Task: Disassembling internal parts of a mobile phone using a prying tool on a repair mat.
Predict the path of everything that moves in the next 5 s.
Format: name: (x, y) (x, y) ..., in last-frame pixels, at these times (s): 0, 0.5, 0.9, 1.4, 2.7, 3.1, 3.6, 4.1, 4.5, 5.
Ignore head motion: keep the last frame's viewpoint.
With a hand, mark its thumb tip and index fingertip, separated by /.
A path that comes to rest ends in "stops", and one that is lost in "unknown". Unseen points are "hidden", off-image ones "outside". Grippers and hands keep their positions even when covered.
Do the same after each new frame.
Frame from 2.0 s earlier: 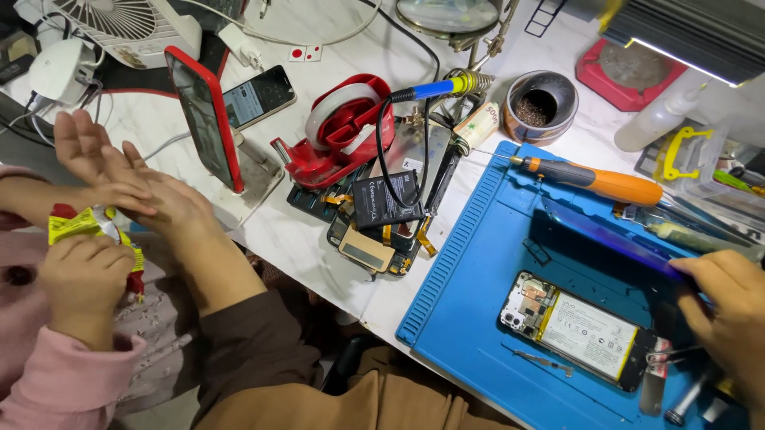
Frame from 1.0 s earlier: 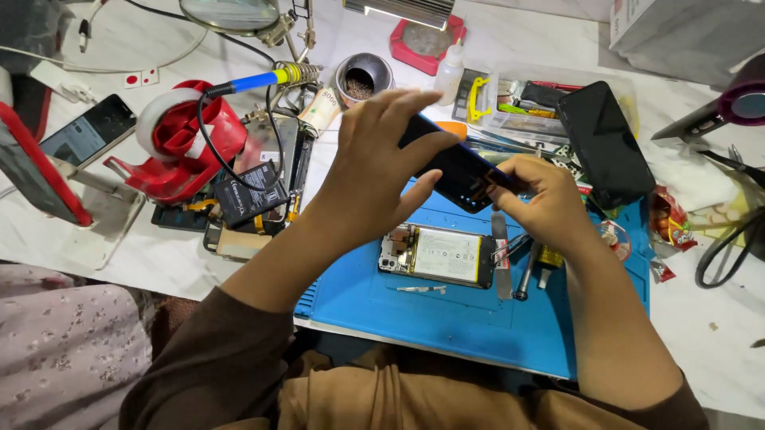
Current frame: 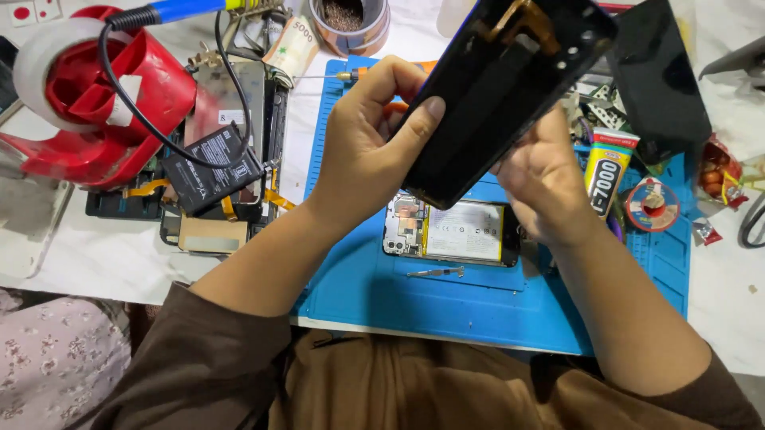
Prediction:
blue phone back cover: (504, 93) (512, 96) (505, 118) (508, 170) (445, 232) (463, 216) (563, 216) (460, 295) (457, 268) (466, 292)
opened phone body with exposed battery: (451, 232) (451, 232) (451, 232) (451, 232) hidden hidden (551, 221) (455, 296) (453, 269) (485, 268)
small thin metal bracket: (436, 272) (436, 272) (436, 272) (436, 272) (436, 272) (436, 272) (441, 271) (447, 195) (443, 180) (436, 160)
left hand: (440, 106)/(426, 116) (479, 155)/(477, 129) (425, 89)/(434, 83) (440, 118)/(442, 110) (395, 264)/(422, 205) (458, 244)/(480, 144) (420, 277)/(431, 251) (427, 200)/(420, 198) (439, 190)/(424, 183) (411, 267)/(422, 247)
right hand: (511, 172)/(509, 87) (545, 117)/(530, 92) (562, 121)/(550, 101) (556, 199)/(482, 145) (460, 271)/(450, 200) (479, 267)/(465, 178) (568, 294)/(603, 186) (473, 345)/(481, 281) (459, 311)/(478, 252) (476, 353)/(492, 289)

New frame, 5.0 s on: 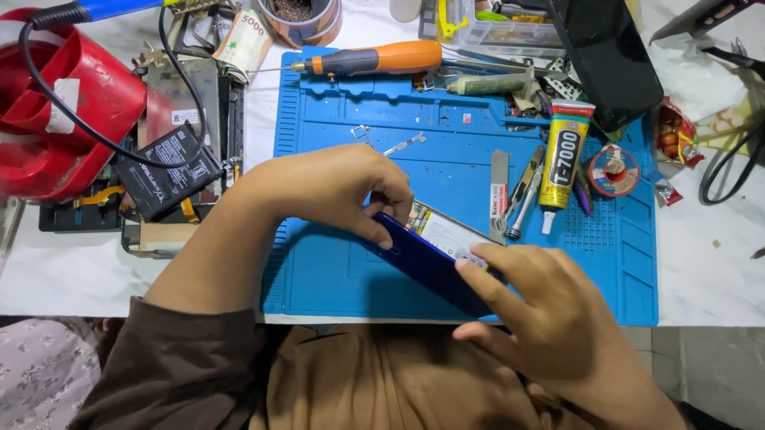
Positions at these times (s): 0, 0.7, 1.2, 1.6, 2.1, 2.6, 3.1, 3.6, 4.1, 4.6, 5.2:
blue phone back cover: (440, 270) (445, 261) (449, 255) (449, 252) (449, 254) (450, 254) (452, 252) (454, 254) (456, 254) (459, 255) (461, 258)
opened phone body with exposed battery: (457, 245) (468, 228) (473, 229) (472, 223) (470, 225) (474, 223) (481, 225) (486, 228) (484, 230) stops
left hand: (385, 251)/(393, 230) (398, 232)/(399, 212) (405, 221)/(406, 203) (400, 227)/(409, 207) (398, 228)/(408, 213) (400, 223)/(414, 210) (403, 221)/(416, 207) (405, 223)/(417, 209) stops
right hand: (454, 329)/(464, 264) (451, 211)/(438, 211) (432, 211)/(431, 210) (435, 196)/(437, 203) (436, 190)/(434, 200) (437, 192)/(434, 204) (439, 186)/(441, 201) (437, 185)/(451, 208) (436, 183)/(451, 209) (440, 193)/(440, 206) (444, 198)/(433, 207)

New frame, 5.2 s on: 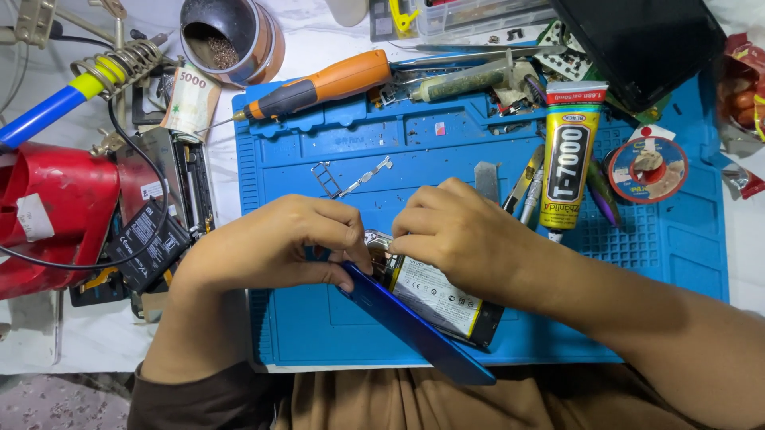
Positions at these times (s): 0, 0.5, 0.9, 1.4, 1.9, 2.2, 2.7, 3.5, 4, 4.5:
left hand: (354, 292)/(368, 273) (354, 289)/(369, 273) (354, 291)/(368, 273) (353, 290)/(370, 272) (356, 283)/(372, 265) (359, 273)/(377, 254) stops
right hand: (410, 238)/(397, 252) (406, 241)/(394, 249) (414, 235)/(398, 249) (450, 241)/(396, 249) (417, 229)/(393, 251) (415, 228)/(397, 246) (408, 228)/(400, 251) (410, 231)/(403, 250) (409, 227)/(406, 248) (408, 234)/(398, 250)

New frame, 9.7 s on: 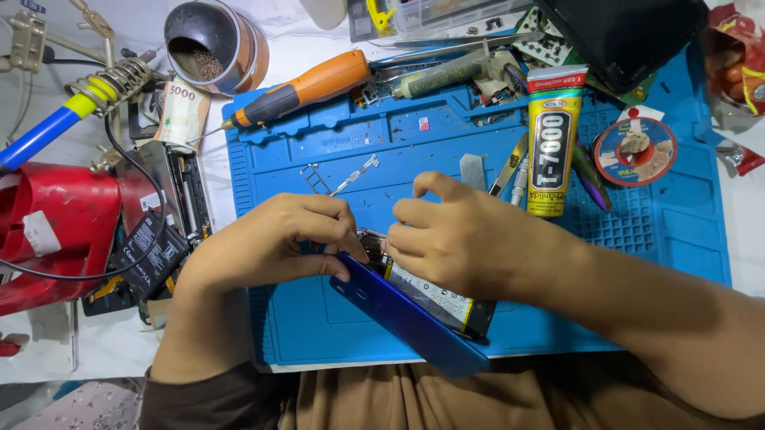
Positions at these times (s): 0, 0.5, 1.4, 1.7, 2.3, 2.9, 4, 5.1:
blue phone back cover: (409, 315) (407, 318) (396, 347) (396, 347) (400, 343) (402, 340) (396, 339) (403, 339)
small thin metal bracket: (355, 174) (355, 174) (361, 204) (365, 200) (378, 208) (406, 259) hidden hidden
left hand: (351, 278)/(362, 262) (347, 283)/(360, 269) (329, 308)/(346, 294) (329, 307)/(348, 295) (330, 301)/(350, 290) (331, 299)/(350, 288) (325, 300)/(339, 295) (327, 297)/(342, 294)
right hand: (402, 236)/(398, 246) (402, 228)/(403, 244) (392, 190)/(361, 172) (406, 178)/(401, 188) (414, 203)/(405, 202) (440, 245)/(421, 250) (413, 244)/(387, 262) (387, 241)/(384, 252)

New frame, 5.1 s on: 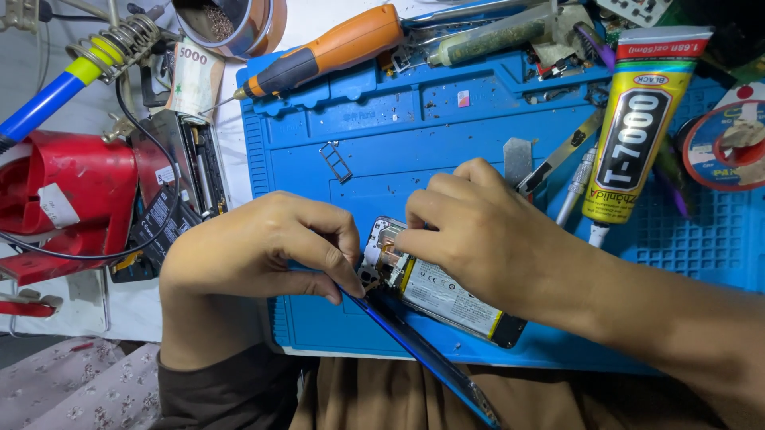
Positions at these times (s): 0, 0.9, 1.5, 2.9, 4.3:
right hand: (414, 236)/(409, 248) (396, 240)/(419, 246) (403, 250)/(419, 250) (403, 251)/(413, 244) (473, 204)/(447, 214)

